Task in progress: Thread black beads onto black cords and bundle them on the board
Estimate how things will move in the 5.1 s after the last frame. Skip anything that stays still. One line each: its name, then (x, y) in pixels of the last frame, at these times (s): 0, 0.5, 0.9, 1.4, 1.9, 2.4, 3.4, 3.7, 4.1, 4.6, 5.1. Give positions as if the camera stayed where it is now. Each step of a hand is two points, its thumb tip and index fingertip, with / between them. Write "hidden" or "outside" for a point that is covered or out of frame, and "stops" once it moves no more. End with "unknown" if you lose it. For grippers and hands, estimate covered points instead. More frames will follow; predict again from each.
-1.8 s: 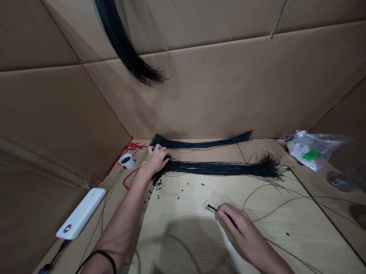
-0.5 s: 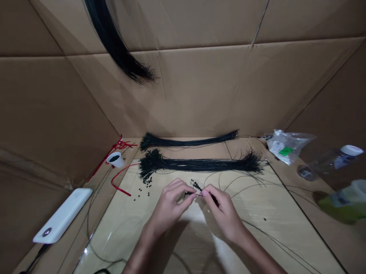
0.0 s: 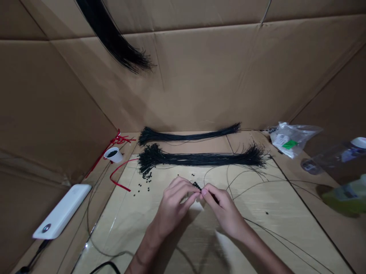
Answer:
left hand: (199, 195)/(202, 195) (190, 184)/(197, 186) (195, 187)/(196, 186) (195, 188)/(193, 189) (191, 187)/(190, 182) (194, 188)/(193, 185) (200, 194)/(190, 180) (199, 192)/(190, 182) (195, 187)/(191, 185) (191, 189)/(191, 188) (195, 193)/(195, 186)
right hand: (202, 189)/(203, 203) (206, 188)/(206, 200) (206, 189)/(205, 202) (205, 191)/(204, 203) (208, 192)/(205, 201) (207, 194)/(204, 202) (205, 195)/(205, 203) (206, 194)/(203, 201) (208, 193)/(204, 199) (205, 196)/(203, 204) (206, 190)/(207, 201)

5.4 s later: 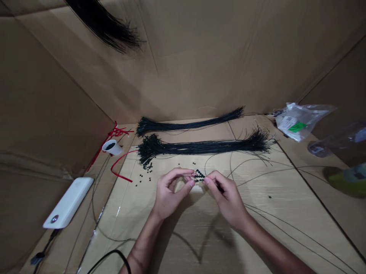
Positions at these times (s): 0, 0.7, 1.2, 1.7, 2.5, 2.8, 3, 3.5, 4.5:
small bunch of beaded black cords: (204, 178) (201, 182) (201, 182) (202, 182) (201, 183) (201, 184) (200, 185) stops
left hand: (195, 183)/(194, 173) (190, 175)/(180, 165) (185, 171)/(178, 162) (191, 174)/(189, 174) (197, 181)/(194, 175) (201, 188)/(197, 176) (203, 189)/(200, 187) (201, 189)/(199, 187) (199, 186)/(197, 185)
right hand: (206, 179)/(207, 189) (202, 183)/(204, 194) (202, 182)/(206, 195) (202, 182)/(205, 193) (202, 183)/(206, 195) (202, 184)/(205, 197) (201, 187)/(205, 199) (202, 187)/(203, 196) (203, 187)/(206, 193)

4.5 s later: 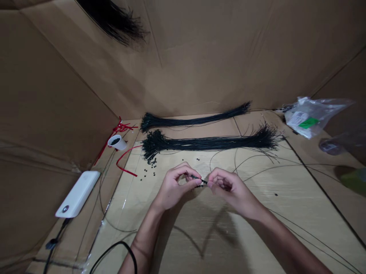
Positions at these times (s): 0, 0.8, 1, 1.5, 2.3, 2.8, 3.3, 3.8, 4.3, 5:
small bunch of beaded black cords: (205, 182) (206, 182) (206, 181) (205, 177) (205, 175) (204, 174) (204, 175) (215, 170) (207, 180) (205, 179)
left hand: (203, 181)/(201, 180) (202, 180)/(200, 179) (204, 181)/(204, 180) (206, 180)/(207, 174) (201, 172)/(200, 170) (206, 173)/(200, 169) (203, 173)/(201, 171) (190, 166)/(192, 160) (215, 185)/(211, 180) (208, 181)/(205, 180)
right hand: (207, 182)/(210, 188) (209, 181)/(213, 187) (209, 180)/(210, 183) (207, 178)/(205, 181) (210, 181)/(204, 179) (213, 182)/(203, 176) (210, 182)/(198, 174) (215, 171)/(212, 172) (210, 176)/(212, 173) (208, 179)/(209, 186)

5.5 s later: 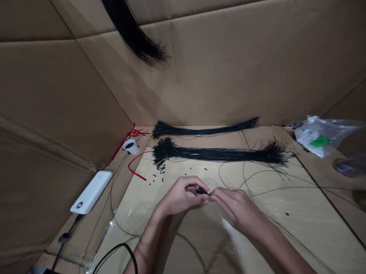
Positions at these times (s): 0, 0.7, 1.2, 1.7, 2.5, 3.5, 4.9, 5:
small bunch of beaded black cords: (207, 194) (209, 191) (210, 191) (211, 190) (188, 181) (204, 190) (203, 194) (203, 194)
left hand: (208, 195)/(208, 189) (166, 157)/(165, 160) (163, 158)/(160, 163) (150, 153)/(148, 154) (186, 189)/(173, 171) (198, 191)/(196, 193) (198, 198)/(201, 196) (197, 196)/(200, 196)
right hand: (214, 197)/(217, 206) (214, 193)/(213, 203) (213, 194)/(213, 203) (214, 193)/(213, 202) (190, 179)/(190, 190) (209, 189)/(205, 202) (208, 193)/(206, 208) (207, 193)/(205, 208)

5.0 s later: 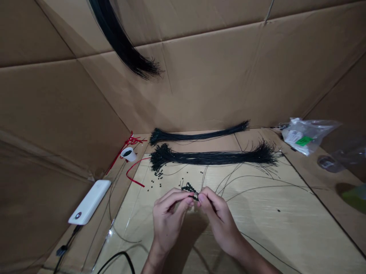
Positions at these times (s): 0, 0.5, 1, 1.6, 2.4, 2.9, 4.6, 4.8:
small bunch of beaded black cords: (197, 196) (195, 195) (195, 197) (190, 210) (214, 210) (206, 230) (202, 177) (205, 176)
left hand: (192, 198)/(195, 198) (188, 192)/(187, 194) (170, 193)/(171, 182) (185, 215)/(187, 226) (134, 210)/(137, 221) (196, 230)/(195, 234) (178, 158)/(174, 159) (178, 161)/(171, 159)
right hand: (201, 195)/(200, 210) (198, 195)/(197, 209) (198, 196)/(198, 209) (192, 211)/(199, 225) unknown

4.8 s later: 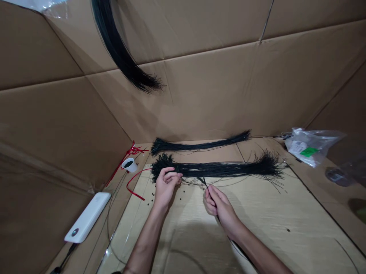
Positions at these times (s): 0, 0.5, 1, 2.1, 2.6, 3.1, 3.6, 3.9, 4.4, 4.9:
small bunch of beaded black cords: (209, 190) (197, 178) (183, 179) (184, 178) (186, 177) (189, 176) (189, 176) (187, 178) (185, 180) (185, 181)
left hand: (180, 173)/(174, 171) (180, 178)/(178, 176) (174, 179)/(173, 177) (177, 182)/(173, 178) (174, 181)/(173, 177) (178, 185)/(178, 182) (179, 187)/(178, 184) (179, 187)/(178, 181) (179, 186)/(178, 182) (175, 184)/(177, 181)
right hand: (208, 186)/(207, 197) (196, 176)/(196, 185) (178, 177)/(178, 183) (178, 181)/(182, 184) (180, 180)/(182, 183) (182, 177)/(184, 180) (182, 177)/(185, 181) (181, 178)/(183, 183) (178, 181)/(181, 186) (178, 183)/(180, 187)

